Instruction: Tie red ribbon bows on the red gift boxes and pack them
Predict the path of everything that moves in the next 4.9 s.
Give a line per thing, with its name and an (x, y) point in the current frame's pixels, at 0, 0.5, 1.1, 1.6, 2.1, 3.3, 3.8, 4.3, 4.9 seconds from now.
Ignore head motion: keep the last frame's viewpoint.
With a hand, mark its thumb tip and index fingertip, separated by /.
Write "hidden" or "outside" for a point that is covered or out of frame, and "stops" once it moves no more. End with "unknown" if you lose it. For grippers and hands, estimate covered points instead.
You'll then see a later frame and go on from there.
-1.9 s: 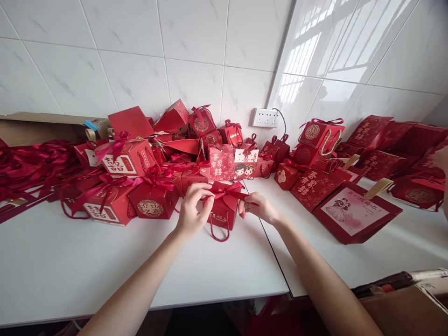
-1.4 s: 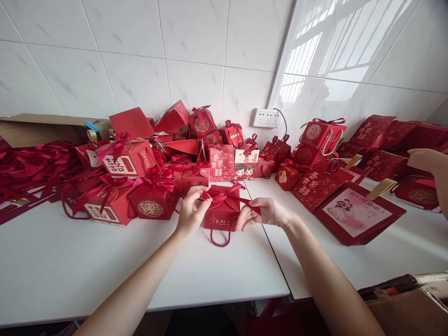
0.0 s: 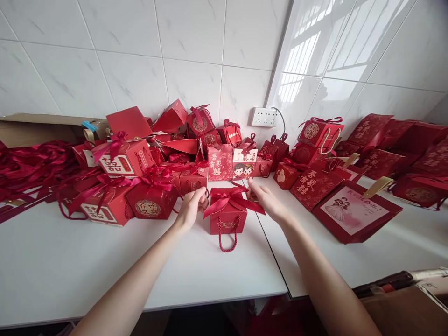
left hand: (206, 187)/(200, 202) (213, 192)/(202, 203) (211, 192)/(210, 193) (216, 201)/(210, 210) (214, 196)/(208, 205) (216, 203)/(213, 184) (215, 202)/(219, 190) (215, 203)/(218, 193) (229, 191)/(231, 194)
right hand: (248, 179)/(250, 199) (237, 192)/(241, 202) (239, 201)/(248, 218) (238, 208)/(246, 228) (240, 202)/(240, 217) (243, 197)/(255, 213) (243, 195)/(248, 205) (245, 197)/(242, 202) (220, 215)/(212, 215)

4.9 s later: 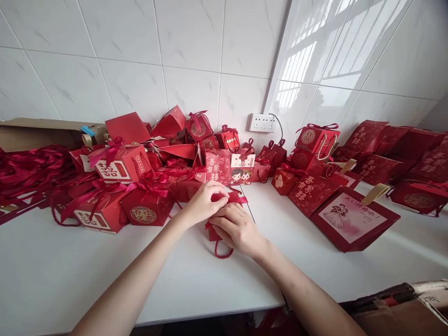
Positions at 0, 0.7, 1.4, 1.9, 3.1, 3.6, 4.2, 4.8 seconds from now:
red gift box with ribbon bow and rope handles: (223, 213) (223, 217) (226, 222) (227, 222) (223, 220) (223, 220) (228, 217) (224, 222)
left hand: (225, 198)/(228, 201) (227, 205)/(226, 208) (228, 204)/(226, 206) (225, 201)/(223, 200) (204, 199)/(200, 209) (217, 203)/(214, 215) (222, 211)/(213, 206) (218, 215)/(223, 209)
right hand: (216, 222)/(208, 223) (213, 229)/(210, 231) (235, 196)/(242, 208) unknown

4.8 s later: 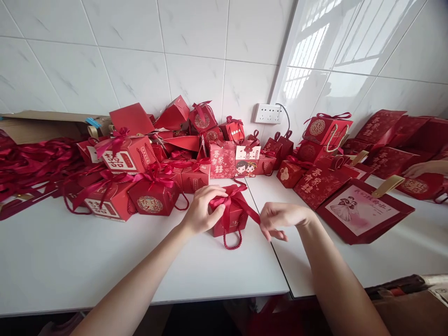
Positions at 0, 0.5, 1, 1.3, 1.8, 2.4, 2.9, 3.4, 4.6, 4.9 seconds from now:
left hand: (223, 205)/(228, 199) (220, 196)/(224, 197) (218, 193)/(221, 195) (221, 195)/(222, 198) (225, 199)/(224, 201) (224, 202)/(225, 204) (226, 203)/(224, 205) (225, 203)/(224, 205) (218, 191)/(202, 205) (217, 195)/(203, 206)
right hand: (259, 228)/(267, 239) (216, 223)/(222, 243) (209, 225)/(206, 255) (209, 226)/(202, 258) (209, 230)/(203, 266) (208, 237)/(205, 278) (264, 205)/(264, 223) (250, 206)/(261, 213) (237, 192)/(251, 208) (236, 190)/(252, 207)

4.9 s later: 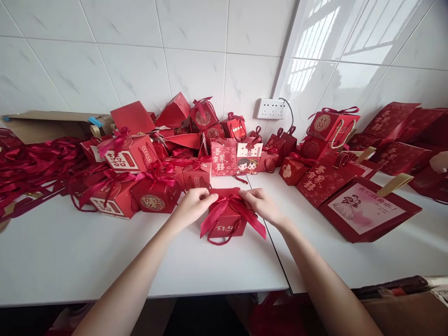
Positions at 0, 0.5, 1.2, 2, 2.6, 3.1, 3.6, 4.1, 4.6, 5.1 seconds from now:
red gift box with ribbon bow and rope handles: (227, 214) (227, 210) (228, 211) (232, 213) (233, 213) (231, 214) (230, 216) (232, 220) (235, 219) (241, 228)
left hand: (218, 193)/(203, 204) (214, 192)/(207, 202) (213, 194)/(207, 203) (225, 214)/(220, 216) (222, 196)/(215, 206) (218, 191)/(214, 197) (217, 193)/(215, 199) (221, 194)/(220, 199) (218, 223)/(208, 234) (217, 209)/(212, 218)
right hand: (236, 188)/(252, 205) (239, 190)/(254, 205) (243, 199)/(252, 212) (252, 226)/(266, 227) (262, 198)/(251, 193) (248, 212)/(240, 188) (249, 218)/(253, 238) (261, 260)/(261, 276) (248, 229)/(251, 187) (248, 258)/(269, 194)

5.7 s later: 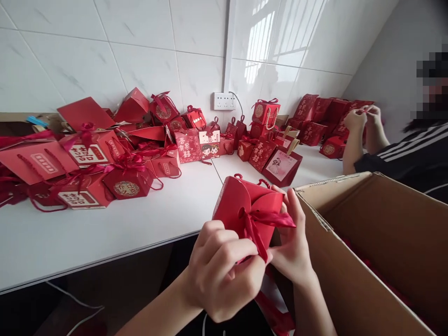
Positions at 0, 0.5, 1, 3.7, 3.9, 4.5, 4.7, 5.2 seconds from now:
red gift box with ribbon bow and rope handles: (246, 217) outside outside hidden hidden hidden hidden hidden
red gift box with white double-happiness panel and ribbon: (164, 163) (164, 163) (164, 163) (164, 163) (164, 163) (172, 164) (181, 169) (192, 164)
left hand: (262, 255)/(261, 264) (318, 219)/(314, 214) (353, 257)/(350, 251) (191, 181)/(197, 177) (183, 175)/(186, 172) (167, 167)/(159, 159) (168, 165)/(158, 156) (178, 173)/(173, 161)

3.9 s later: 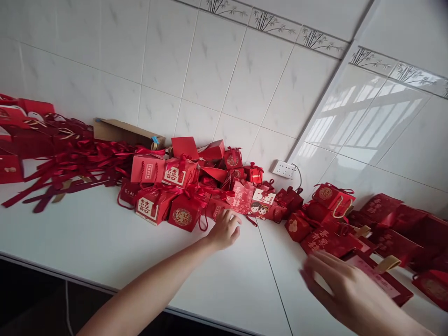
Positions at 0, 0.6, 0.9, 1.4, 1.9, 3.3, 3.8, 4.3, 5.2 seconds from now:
red gift box with white double-happiness panel and ribbon: (218, 209) (227, 207) (234, 216) (254, 220) (241, 226) (246, 230) (254, 229) (245, 240) (245, 239)
left hand: (236, 225)/(239, 223) (223, 209)/(220, 197) (225, 207)/(219, 194) (239, 224)/(237, 208) (225, 203)/(224, 207) (219, 176)/(218, 181) (264, 171)/(266, 163) (241, 205)/(239, 202) (238, 222)/(233, 218)
right hand: (301, 276)/(304, 282) (235, 210)/(238, 206) (249, 218)/(247, 214) (254, 234)/(263, 208) (256, 226)/(251, 215) (303, 201)/(301, 212) (274, 170)/(270, 165) (280, 204)/(280, 215) (253, 233)/(260, 240)

